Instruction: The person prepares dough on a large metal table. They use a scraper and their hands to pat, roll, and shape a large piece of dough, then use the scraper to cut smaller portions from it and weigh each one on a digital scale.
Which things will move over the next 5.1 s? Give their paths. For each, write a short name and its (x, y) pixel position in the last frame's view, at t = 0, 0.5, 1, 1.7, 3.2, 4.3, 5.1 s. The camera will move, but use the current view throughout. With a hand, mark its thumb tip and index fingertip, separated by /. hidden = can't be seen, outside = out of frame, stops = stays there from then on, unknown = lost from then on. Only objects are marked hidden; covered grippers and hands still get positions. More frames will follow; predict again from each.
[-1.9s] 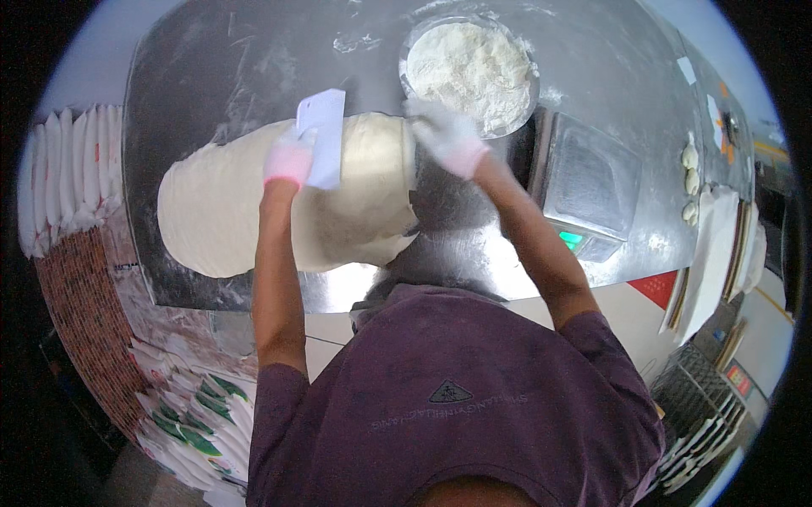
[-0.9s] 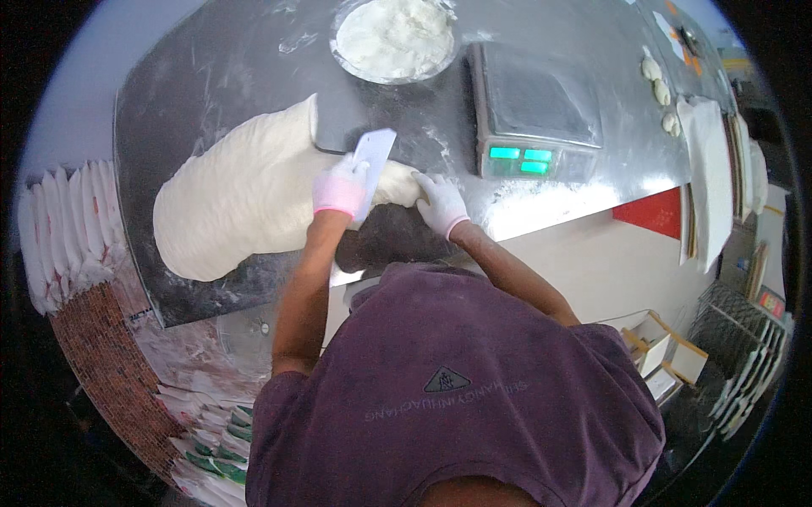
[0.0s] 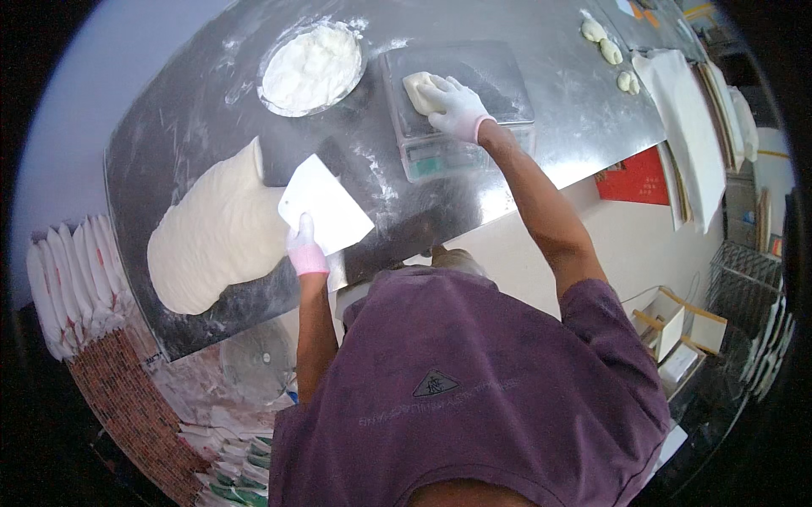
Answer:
white plastic dough scraper: (325, 205) (312, 217) (313, 206) (329, 203) (328, 168) (323, 205) (347, 191)
left hand: (287, 209)/(292, 205) (285, 217)/(285, 217) (285, 209)/(279, 206) (303, 208)/(301, 206) (289, 166)/(293, 165) (293, 202)/(291, 208) (312, 200)/(318, 196)
right hand: (419, 112)/(405, 83) (453, 199)/(450, 187) (417, 208)/(411, 198) (374, 222)/(372, 214) (486, 155)/(489, 137) (387, 194)/(380, 188) (427, 111)/(423, 92)

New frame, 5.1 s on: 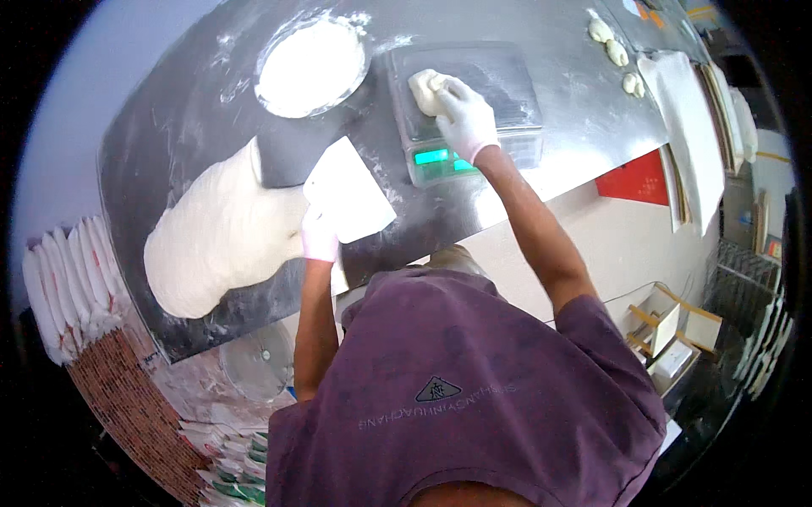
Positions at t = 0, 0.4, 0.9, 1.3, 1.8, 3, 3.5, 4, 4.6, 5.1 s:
white plastic dough scraper: (348, 193) (346, 109) (330, 106) (334, 106) (441, 136) (244, 227) (447, 127) (426, 183) (388, 163) (354, 204)
dough portion: (430, 93) (430, 93) (430, 93) (432, 102) (495, 127) (641, 108) stops
dough portion: hidden hidden hidden hidden hidden hidden hidden (439, 187) (472, 83) (453, 92)
left hand: (312, 202)/(317, 197) (305, 118)/(308, 114) (287, 96)/(283, 98) (294, 99)/(296, 96) (413, 127)/(415, 120) (219, 236)/(218, 230) (424, 122)/(416, 123) (398, 187)/(395, 189) (348, 167)/(348, 165) (317, 204)/(318, 202)
right hand: (429, 111)/(426, 92) (444, 131)/(457, 110) (416, 135)/(419, 134) (415, 133)/(410, 118) (460, 132)/(472, 112) (310, 190)/(302, 169) (441, 191)/(443, 186) (450, 199)/(448, 160) (485, 96)/(482, 66) (517, 173)/(514, 159)

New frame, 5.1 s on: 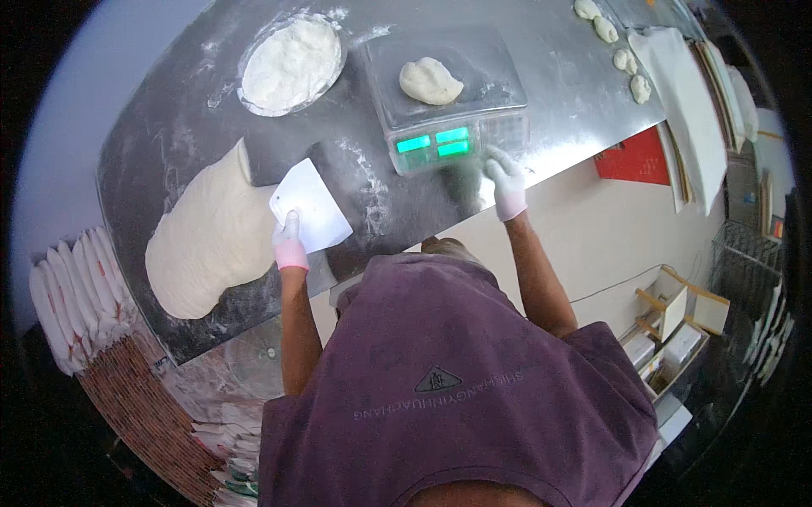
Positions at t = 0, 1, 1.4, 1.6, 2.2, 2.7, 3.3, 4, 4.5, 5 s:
white plastic dough scraper: (310, 207) (259, 250) (296, 243) (281, 221) (262, 208) (275, 191) (245, 236) (271, 250) (275, 220) (261, 202)
left hand: (273, 210)/(278, 207) (235, 267)/(236, 261) (271, 252)/(270, 245) (258, 229)/(262, 223) (225, 216)/(231, 207) (235, 192)/(241, 185) (213, 237)/(215, 230) (247, 255)/(249, 254) (247, 232)/(250, 224) (227, 206)/(234, 202)
right hand: (475, 163)/(473, 149) (311, 240)/(311, 234) (297, 248)/(301, 244) (303, 211)/(304, 214) (377, 123)/(381, 94) (419, 169)/(435, 146) (349, 202)/(342, 194) (305, 231)/(306, 226) (346, 134)/(336, 113) (410, 148)/(427, 124)

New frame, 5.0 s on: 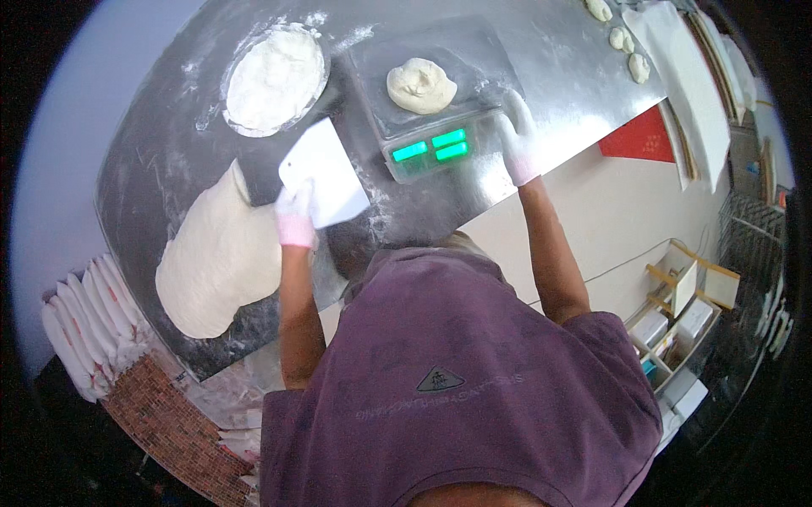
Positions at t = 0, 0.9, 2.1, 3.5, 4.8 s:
white plastic dough scraper: (325, 175) (327, 91) (288, 225) (276, 166) (303, 177)
dough portion: (421, 86) (550, 12) outside stops
left hand: (287, 181)/(291, 177) (283, 108)/(283, 90) (254, 240)/(255, 235) (248, 171)/(250, 168) (262, 198)/(276, 190)
right hand: (480, 118)/(492, 96) (537, 12)/outside (282, 106)/(279, 99) (286, 221)/(284, 206) (415, 83)/(397, 49)

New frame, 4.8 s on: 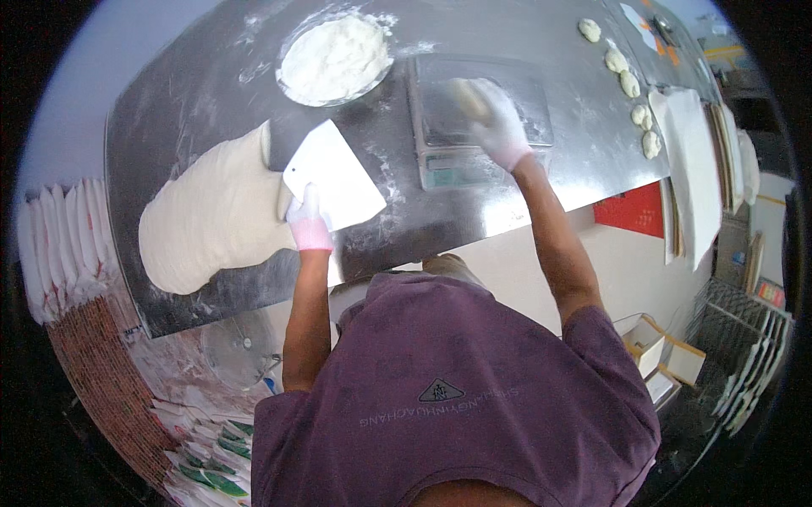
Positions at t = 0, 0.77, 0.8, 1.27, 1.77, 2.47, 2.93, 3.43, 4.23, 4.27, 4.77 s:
white plastic dough scraper: (334, 176) (308, 216) (304, 217) (306, 224) (363, 224) (338, 202) (346, 172) (435, 111) (347, 214) (343, 215) (368, 208)
dough portion: (467, 99) (469, 122) stops
small dough scrap: hidden hidden hidden hidden hidden hidden hidden hidden (422, 219) (416, 225) (406, 235)
left hand: (289, 184)/(303, 181) (277, 213)/(279, 210) (274, 213)/(276, 210) (273, 229)/(269, 225) (333, 226)/(337, 216) (305, 199)/(312, 194) (315, 172)/(315, 165) (408, 122)/(389, 123) (320, 211)/(321, 205) (315, 213)/(316, 208) (335, 202)/(336, 198)
right hand: (460, 120)/(454, 86) (415, 228)/(414, 212) (407, 229)/(405, 213) (373, 237)/(369, 226) (377, 224)/(378, 210) (460, 139)/(466, 113) (457, 212)/(457, 196) (437, 199)/(433, 184) (395, 212)/(396, 200) (392, 215)/(393, 201) (434, 204)/(434, 188)

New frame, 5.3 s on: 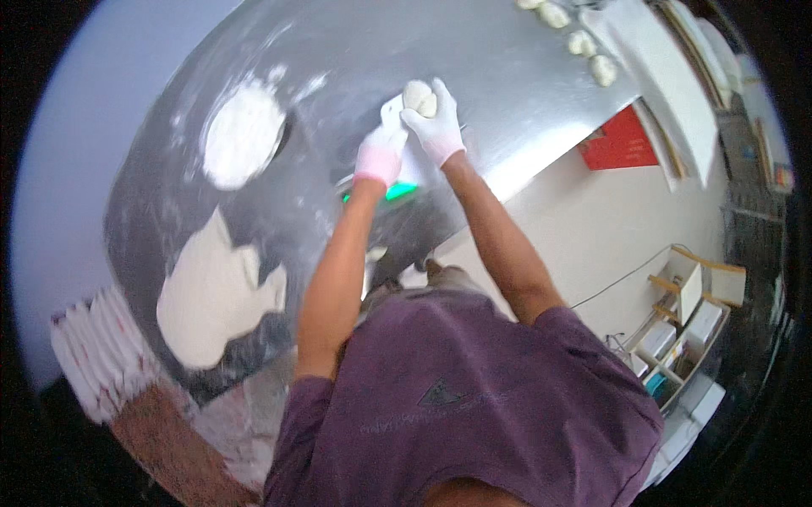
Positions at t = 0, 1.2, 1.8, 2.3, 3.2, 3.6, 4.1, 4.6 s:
white plastic dough scraper: (403, 137) (245, 282) (348, 241) (251, 263) (312, 226) (313, 227) (298, 241) (358, 261)
dough portion: (420, 99) outside outside outside outside outside outside hidden
dough portion: hidden hidden (337, 246) (366, 80) (359, 102) stops
dough strip: hidden hidden hidden hidden (358, 190) (382, 66) hidden hidden
left hand: (362, 147)/(362, 141) (224, 297)/(222, 294) (319, 249)/(323, 243) (222, 271)/(225, 271) (281, 236)/(287, 230) (274, 238)/(282, 230) (261, 254)/(264, 245) (331, 271)/(325, 268)
right hand: (384, 121)/(406, 90) (303, 232)/(292, 212) (365, 223)/(365, 200) (402, 84)/(395, 58) (354, 190)/(345, 174) (378, 87)/(362, 69) (440, 171)/(433, 151) (375, 255)/(373, 233)

